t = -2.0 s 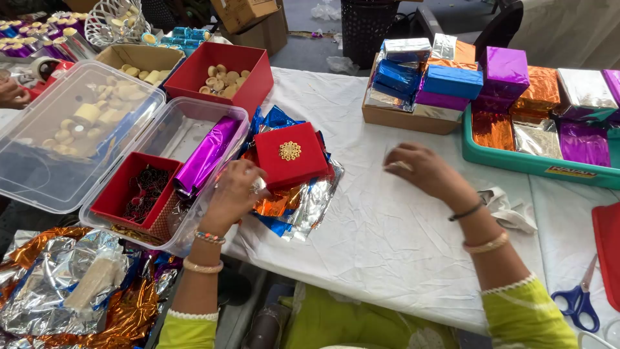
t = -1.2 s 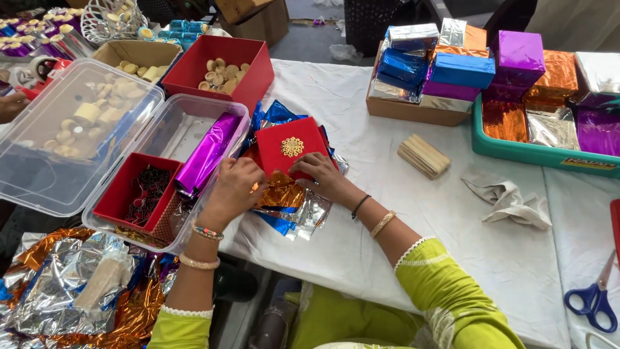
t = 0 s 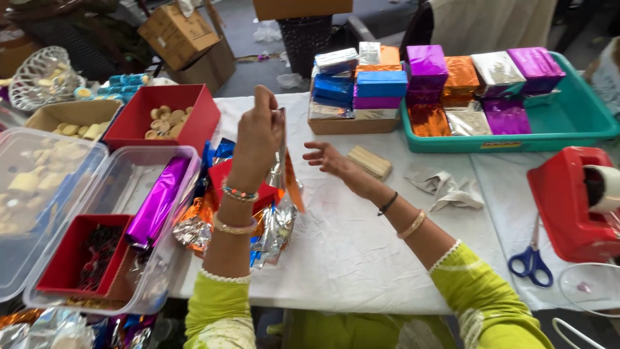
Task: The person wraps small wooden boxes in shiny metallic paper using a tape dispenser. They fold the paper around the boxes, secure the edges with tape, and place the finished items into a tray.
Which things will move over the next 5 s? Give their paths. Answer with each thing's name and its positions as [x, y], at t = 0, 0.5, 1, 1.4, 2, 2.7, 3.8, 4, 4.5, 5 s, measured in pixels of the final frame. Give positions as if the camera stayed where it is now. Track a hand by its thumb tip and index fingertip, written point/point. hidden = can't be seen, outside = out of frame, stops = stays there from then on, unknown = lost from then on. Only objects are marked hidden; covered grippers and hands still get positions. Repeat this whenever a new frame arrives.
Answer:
orange and silver foil sheet: [286, 170] [329, 161] [344, 159] [348, 156] [331, 141] [325, 158] [336, 187] [336, 183] [345, 182] [353, 189]
small wooden box: [369, 162] [369, 162] hidden hidden hidden [395, 118] [354, 151] [358, 150] [361, 151] [373, 138]
left hand: [283, 109]/[271, 105] [303, 124]/[297, 119] [296, 141]/[301, 138] [311, 152]/[316, 136] [299, 138]/[296, 111] [334, 200]/[307, 179] [347, 214]/[337, 209] [348, 210]/[337, 200] [349, 212]/[365, 193] [349, 209]/[345, 190]
right hand: [329, 153]/[306, 147] [360, 176]/[352, 167] [389, 143]/[385, 150] [388, 143]/[387, 152] [366, 182]/[376, 144] [395, 137]/[397, 108] [358, 164]/[355, 143] [363, 160]/[360, 141] [366, 157]/[364, 144] [378, 149]/[379, 132]

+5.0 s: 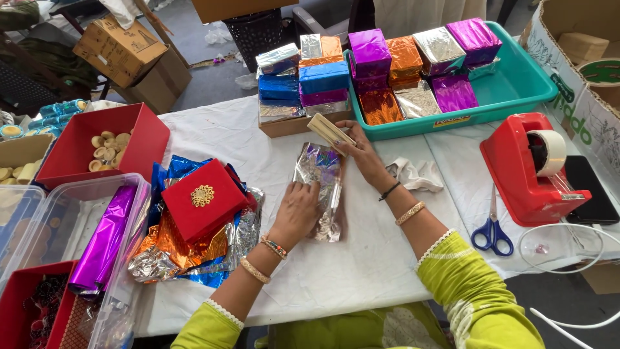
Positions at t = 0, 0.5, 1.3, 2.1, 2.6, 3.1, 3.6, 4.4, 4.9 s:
orange and silver foil sheet: [321, 187] [327, 187] [325, 194] [323, 188] [326, 183] [327, 194] [327, 194] [324, 165] [322, 162]
small wooden box: [330, 133] [315, 154] [318, 180] [318, 182] [320, 178] [319, 177] [319, 176] hidden hidden
left hand: [319, 208]/[313, 189] [341, 204]/[327, 175] [316, 220]/[302, 210] [301, 211]/[299, 209] [297, 206]/[309, 179] [299, 194]/[297, 165] [301, 204]/[294, 165] [298, 165]/[297, 160] [295, 161]/[288, 152]
right hand: [338, 143]/[337, 125] [322, 165]/[320, 141] [328, 191]/[317, 158] [345, 159]/[342, 146] [343, 150]/[338, 139] [334, 189]/[326, 160] [334, 185]/[330, 160] [341, 151]/[337, 158] [334, 159]/[342, 155]

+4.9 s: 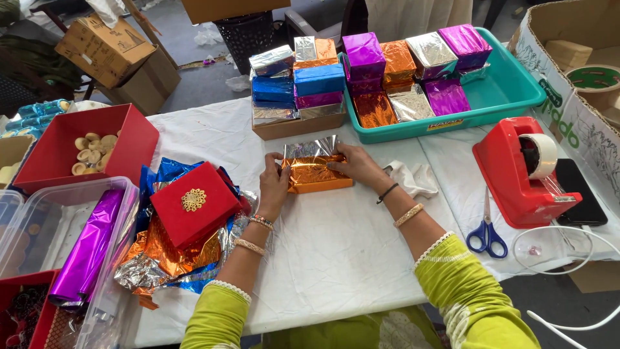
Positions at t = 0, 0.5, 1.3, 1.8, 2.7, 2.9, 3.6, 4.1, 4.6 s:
left hand: [289, 167]/[282, 158] [281, 166]/[281, 158] [319, 192]/[313, 165] [321, 193]/[314, 165] [312, 182]/[314, 164] [316, 187]/[312, 166] [314, 188]/[311, 166] [315, 190]/[311, 166] [316, 191]/[307, 173]
right hand: [328, 165]/[336, 160] [331, 161]/[333, 152] [342, 161]/[338, 159] [319, 178]/[321, 158] [324, 192]/[322, 164] [326, 192]/[323, 162] [319, 146]/[319, 135] [321, 152]/[320, 149] [322, 172]/[321, 168]

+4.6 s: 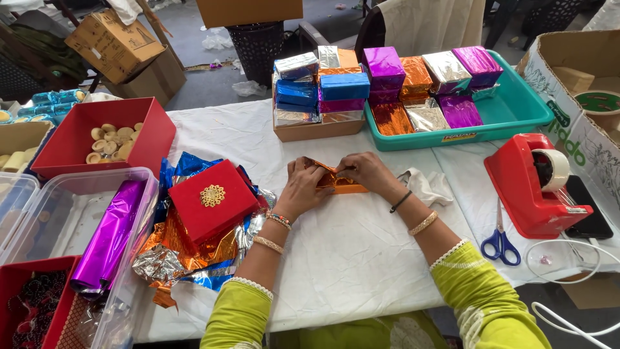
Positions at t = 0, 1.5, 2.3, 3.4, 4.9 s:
left hand: [333, 192]/[325, 174] [329, 190]/[328, 180] [327, 188]/[325, 186] [326, 186]/[330, 181] [326, 192]/[334, 183]
right hand: [340, 174]/[339, 170] [361, 189]/[359, 181] [376, 173]/[372, 166] [340, 187]/[338, 176] [352, 187]/[346, 184]

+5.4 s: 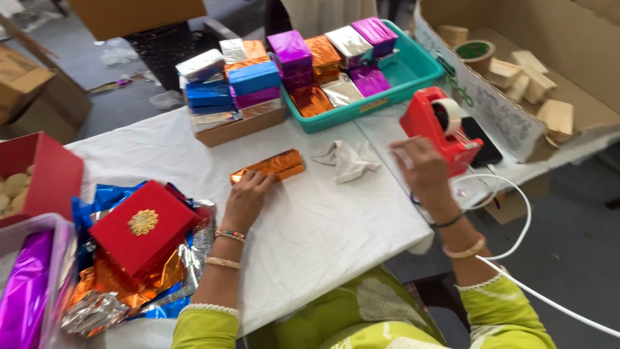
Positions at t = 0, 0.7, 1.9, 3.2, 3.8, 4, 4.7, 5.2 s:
piece of clear tape: hidden hidden [470, 145] [472, 148] [472, 147] [471, 146] [275, 162] hidden
right hand: [394, 153]/[393, 147] [468, 137]/[475, 139] [477, 146]/[486, 143] [483, 150]/[484, 149] [468, 171]/[477, 168] [478, 149]/[485, 153] [275, 167]/[281, 165] [275, 166]/[279, 156]

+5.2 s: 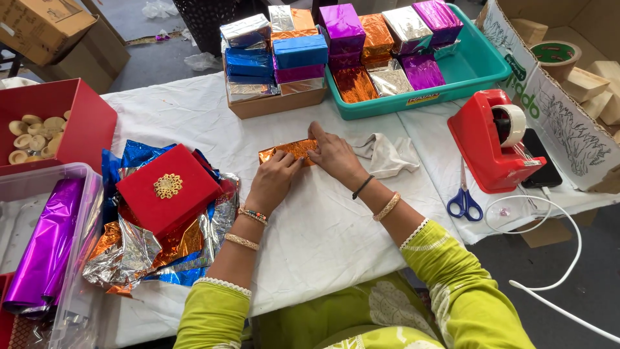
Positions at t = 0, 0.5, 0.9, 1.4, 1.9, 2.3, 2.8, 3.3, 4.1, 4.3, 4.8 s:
orange and silver foil sheet: [292, 154] [294, 152] [297, 151] [308, 146] [314, 118] [322, 136] [324, 139] [324, 144] stops
left hand: [290, 168]/[299, 160] [290, 168]/[297, 163] [293, 168]/[300, 159] [314, 157]/[306, 121] [334, 126]/[295, 93] [333, 138]/[313, 105] [321, 125]/[319, 117] [322, 124]/[322, 116] [318, 119]/[322, 115] [314, 123]/[307, 117] [321, 134]/[315, 131]
right hand: [308, 150]/[314, 139] [311, 155]/[311, 147] [315, 161]/[315, 149] [332, 140]/[340, 130] [324, 128]/[331, 107] [330, 134]/[332, 112] [331, 137]/[332, 116] [336, 128]/[342, 115] [330, 135]/[328, 125] stops

